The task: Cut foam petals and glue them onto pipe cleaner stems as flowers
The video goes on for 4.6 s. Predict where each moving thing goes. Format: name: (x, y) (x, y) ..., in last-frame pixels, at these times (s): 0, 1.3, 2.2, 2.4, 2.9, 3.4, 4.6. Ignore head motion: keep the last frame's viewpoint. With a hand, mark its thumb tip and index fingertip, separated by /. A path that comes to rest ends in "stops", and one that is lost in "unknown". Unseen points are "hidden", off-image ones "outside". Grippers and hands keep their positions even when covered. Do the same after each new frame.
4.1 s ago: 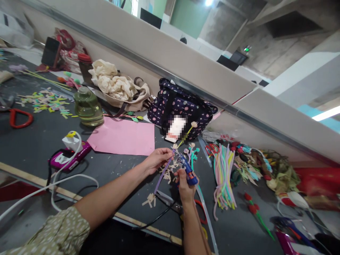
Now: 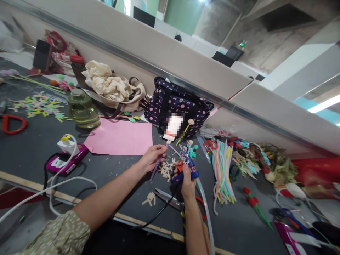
blue hot glue gun: (189, 167) (181, 165) (182, 167) stops
purple pipe cleaner flower: (160, 160) (159, 167) (162, 166) (160, 167) (163, 169) stops
right hand: (185, 164)/(178, 166) (176, 166)/(174, 170) (177, 167)/(175, 170) (176, 167)/(174, 170) (177, 166)/(175, 171) (177, 167)/(174, 169) (175, 167)/(172, 171)

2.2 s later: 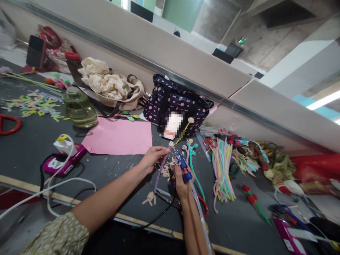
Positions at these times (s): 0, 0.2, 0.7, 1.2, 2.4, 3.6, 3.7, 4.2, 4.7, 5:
blue hot glue gun: (182, 166) (182, 166) (184, 167) (183, 167) (182, 168) (180, 158) (178, 159) (182, 158) (182, 159) (196, 162)
right hand: (177, 166)/(175, 169) (176, 166)/(175, 170) (178, 166)/(175, 170) (178, 166)/(175, 168) (175, 166)/(172, 170) (174, 164)/(177, 161) (173, 165)/(176, 162) (175, 162)/(179, 160) (175, 162)/(178, 160) (184, 160)/(185, 157)

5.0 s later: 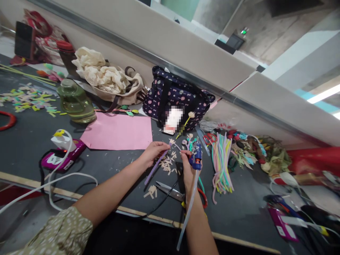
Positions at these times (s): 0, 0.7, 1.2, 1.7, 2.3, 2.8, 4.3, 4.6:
blue hot glue gun: (196, 156) (195, 159) (191, 157) (189, 158) (198, 160) (189, 160) (184, 159) (183, 160)
left hand: (172, 147)/(170, 149) (175, 156)/(173, 158) (175, 158)/(172, 159) (175, 159)/(171, 161) (173, 148)/(172, 151) (170, 143)/(169, 146) stops
right hand: (185, 154)/(185, 152) (185, 155)/(187, 155) (182, 156)/(185, 156) (180, 157)/(184, 157) (189, 157)/(189, 154) (181, 162)/(178, 161) (175, 162)/(175, 166) (174, 163)/(175, 168)

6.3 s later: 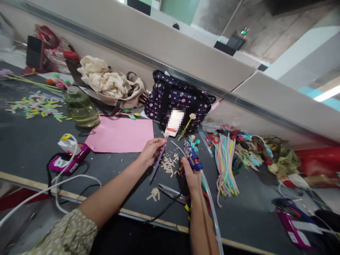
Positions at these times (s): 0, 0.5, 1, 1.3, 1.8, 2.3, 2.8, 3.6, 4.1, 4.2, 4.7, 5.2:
blue hot glue gun: (193, 159) (186, 155) (179, 157) (187, 155) (192, 158) (188, 158) (196, 159) (199, 159) (198, 158) (197, 159) (197, 158) (204, 160)
purple pipe cleaner flower: (159, 159) (158, 160) (159, 161) (158, 161) (157, 166) (163, 166) (163, 166) (159, 169) (159, 169) (160, 168) (159, 169) (163, 170)
left hand: (168, 142)/(166, 143) (168, 142)/(167, 143) (168, 142)/(168, 144) (169, 143)/(169, 145) (175, 153)/(174, 155) (175, 151)/(175, 152) (175, 151)/(175, 152) (176, 158)/(174, 161) (176, 159)/(175, 161) (176, 159)/(174, 161) (176, 160)/(175, 162) (177, 155)/(174, 158)
right hand: (183, 159)/(182, 163) (179, 161)/(181, 159) (177, 163)/(179, 160) (180, 160)/(183, 157) (182, 160)/(185, 157) (180, 160)/(182, 158) (184, 158)/(184, 157) (186, 158)/(188, 158) (185, 158)/(187, 157) (184, 158)/(187, 157) (185, 159)/(187, 157) (191, 156)/(191, 157)

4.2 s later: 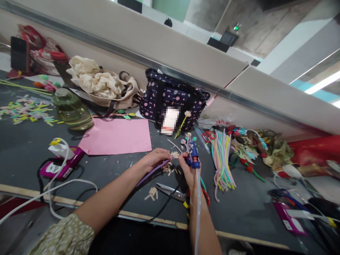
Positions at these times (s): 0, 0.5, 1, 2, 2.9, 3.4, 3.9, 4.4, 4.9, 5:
blue hot glue gun: (193, 156) (193, 156) (200, 157) (192, 158) (183, 158) stops
purple pipe cleaner flower: (156, 168) (156, 169) (160, 169) (157, 158) (162, 166) (160, 163) stops
left hand: (172, 157)/(171, 160) (172, 158)/(171, 160) (173, 153)/(170, 156) (167, 144)/(164, 146) (169, 146)/(168, 147) stops
right hand: (181, 157)/(183, 155) (181, 157)/(184, 155) (187, 154)/(187, 154) (185, 157)/(179, 157) (176, 160)/(173, 164) (175, 161)/(173, 163) (175, 161)/(174, 165) (174, 162)/(175, 169) (173, 162)/(176, 172) (173, 162)/(176, 173)

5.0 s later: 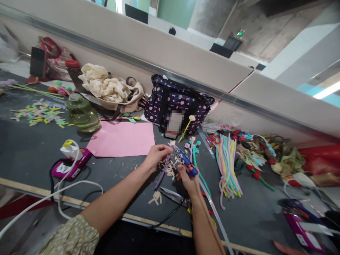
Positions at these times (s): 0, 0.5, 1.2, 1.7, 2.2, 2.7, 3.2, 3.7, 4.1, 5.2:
blue hot glue gun: (187, 164) (187, 165) (191, 162) (189, 158) (181, 163) (201, 161) (201, 161) (202, 162) (199, 162) (203, 161)
purple pipe cleaner flower: (164, 168) (164, 168) (163, 167) (159, 162) (160, 163) (160, 164) (164, 164) (164, 167) (164, 166) (164, 170)
left hand: (174, 149)/(173, 152) (174, 149)/(172, 153) (172, 148)/(171, 150) (170, 145)/(169, 147) (170, 145)/(168, 147) (173, 149)/(171, 151) (179, 159)/(176, 161) (179, 163)/(178, 165) (180, 163)/(178, 166) (178, 156)/(176, 157)
right hand: (178, 166)/(180, 177) (178, 166)/(181, 176) (182, 163)/(182, 172) (182, 166)/(184, 166) (181, 173)/(182, 168) (188, 161)/(188, 159) (189, 160)/(190, 161) (189, 160)/(191, 160) (188, 161)/(191, 160) (192, 160)/(194, 158)

